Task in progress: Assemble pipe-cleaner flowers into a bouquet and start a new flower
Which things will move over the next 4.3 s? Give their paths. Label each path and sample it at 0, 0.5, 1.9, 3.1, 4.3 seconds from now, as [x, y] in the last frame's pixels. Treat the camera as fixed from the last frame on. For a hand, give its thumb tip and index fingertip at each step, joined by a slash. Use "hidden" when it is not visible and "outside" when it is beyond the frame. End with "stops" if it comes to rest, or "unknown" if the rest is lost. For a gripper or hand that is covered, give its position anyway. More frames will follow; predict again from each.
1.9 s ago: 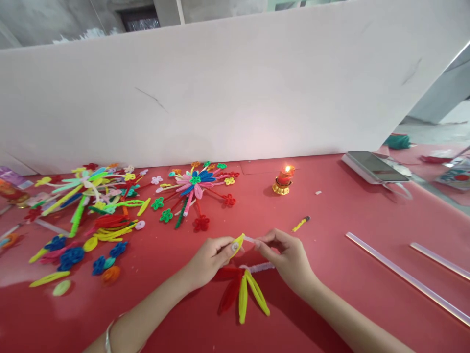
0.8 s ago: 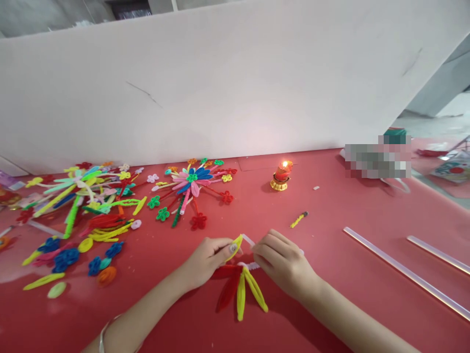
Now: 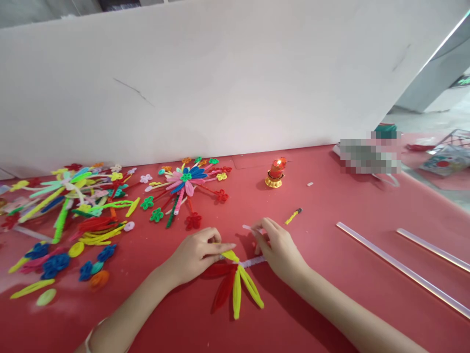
short clear glue stick: [249, 228] [248, 229] [239, 236] [240, 236] [247, 227]
left hand: [222, 252]/[237, 247] [218, 257]/[238, 247] [234, 261]/[233, 262] [233, 259]/[232, 255] [234, 260]/[231, 256]
right hand: [257, 232]/[256, 236] [257, 232]/[254, 236] [256, 246]/[247, 244] [254, 242]/[248, 243] [258, 231]/[253, 233]

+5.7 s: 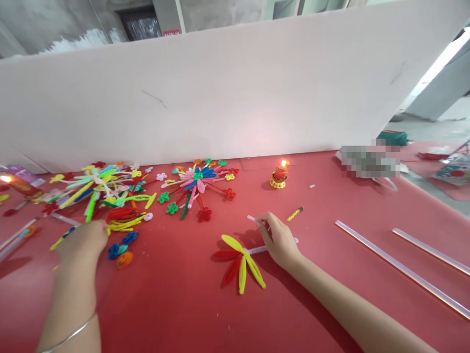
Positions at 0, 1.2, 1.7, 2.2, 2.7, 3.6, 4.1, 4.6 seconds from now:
short clear glue stick: [253, 219] [250, 221] [251, 220] [285, 193] [301, 173] [291, 168] stops
yellow pipe-cleaner petal: [151, 200] [151, 200] [151, 198] [187, 204] [231, 212] [236, 217] stops
right hand: [261, 222]/[258, 224] [260, 225]/[257, 229] [260, 222]/[258, 224] [286, 196]/[283, 193] [306, 176]/[306, 178] [296, 173]/[299, 174] stops

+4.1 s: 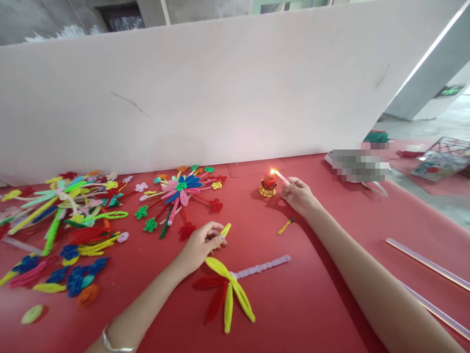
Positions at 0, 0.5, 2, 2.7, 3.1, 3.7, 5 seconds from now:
right hand: [286, 183]/[290, 182] [284, 184]/[289, 183] [283, 186]/[289, 184] [282, 185]/[287, 184] [283, 183]/[287, 182] [285, 181]/[287, 181] [293, 177]/[297, 184]

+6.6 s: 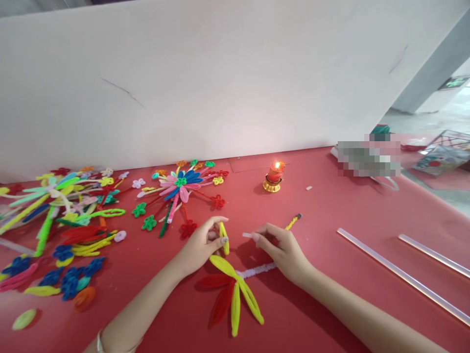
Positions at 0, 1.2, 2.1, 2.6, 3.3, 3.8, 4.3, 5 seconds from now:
pipe-cleaner flower with lilac stem: [238, 281] [238, 281] [238, 281] [238, 281] [240, 283] [245, 285] [254, 288] [259, 286]
short clear glue stick: [249, 235] [246, 242] [246, 246] [248, 242] [252, 234] [250, 239] [248, 235] [250, 231]
yellow pipe-cleaner petal: [222, 266] [222, 266] [222, 266] [222, 266] [223, 270] [225, 282] [235, 299] [244, 302]
yellow pipe-cleaner petal: [224, 238] [231, 243] [233, 247] [234, 248] [229, 249] [225, 252] [242, 270] [249, 282]
left hand: [229, 237]/[227, 225] [234, 248]/[225, 242] [236, 252]/[225, 240] [237, 253]/[225, 242] [235, 252]/[230, 246] [233, 254]/[228, 252] [239, 269]/[245, 279] [241, 282]/[246, 293]
right hand: [255, 234]/[256, 244] [249, 241]/[249, 247] [253, 247]/[257, 255] [257, 242]/[264, 256] [263, 238]/[262, 244] [261, 242]/[258, 248] [255, 234]/[254, 243] [258, 233]/[256, 240]

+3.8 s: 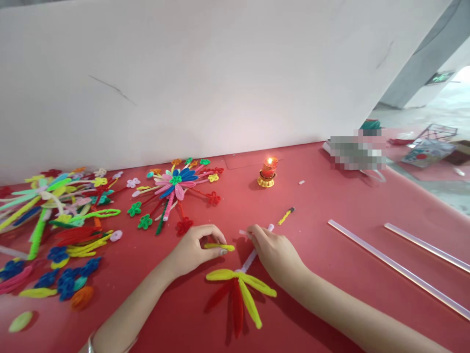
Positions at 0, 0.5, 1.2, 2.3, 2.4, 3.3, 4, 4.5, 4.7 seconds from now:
pipe-cleaner flower with lilac stem: [239, 277] [248, 279] [252, 278] stops
short clear glue stick: [245, 233] [243, 230] [244, 226] stops
yellow pipe-cleaner petal: [220, 276] [230, 290] [238, 293] [243, 298] stops
yellow pipe-cleaner petal: [220, 247] [237, 263] [243, 274] hidden hidden hidden hidden hidden hidden
left hand: [228, 248]/[223, 247] [234, 263]/[240, 272] [236, 274]/[241, 284] [239, 286]/[254, 287] [240, 286]/[254, 288] [244, 289]/[250, 291] stops
right hand: [255, 236]/[253, 242] [249, 229]/[248, 237] [252, 228]/[250, 234] [250, 227]/[251, 235] [250, 227]/[251, 235] [249, 227]/[249, 234] [248, 229]/[249, 231] [249, 228]/[251, 229] [247, 229]/[250, 224]

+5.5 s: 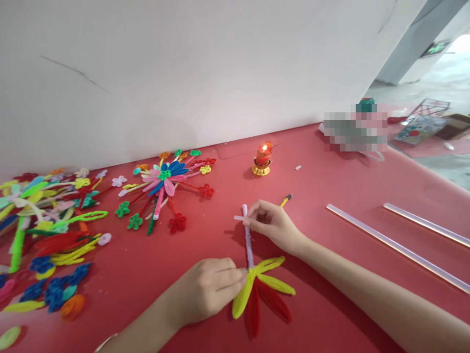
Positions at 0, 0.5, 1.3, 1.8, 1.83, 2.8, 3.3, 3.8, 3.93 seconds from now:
short clear glue stick: [240, 218] [239, 220] [240, 223] [240, 222] [240, 222] [243, 227] [242, 225] [242, 228] [241, 228]
left hand: [241, 284]/[247, 285] [241, 284]/[249, 287] [241, 284]/[248, 285] [241, 284]/[247, 287] [241, 284]/[247, 287] [242, 283]/[247, 288] [240, 284]/[251, 284] [234, 265]/[247, 263] [237, 274]/[252, 267]
right hand: [244, 221]/[250, 220] [245, 219]/[247, 215] [245, 224]/[242, 221] [246, 222]/[247, 224] [246, 223]/[247, 224] [246, 227]/[253, 230] [244, 229]/[254, 227] [245, 232]/[252, 232] [244, 233]/[251, 233]

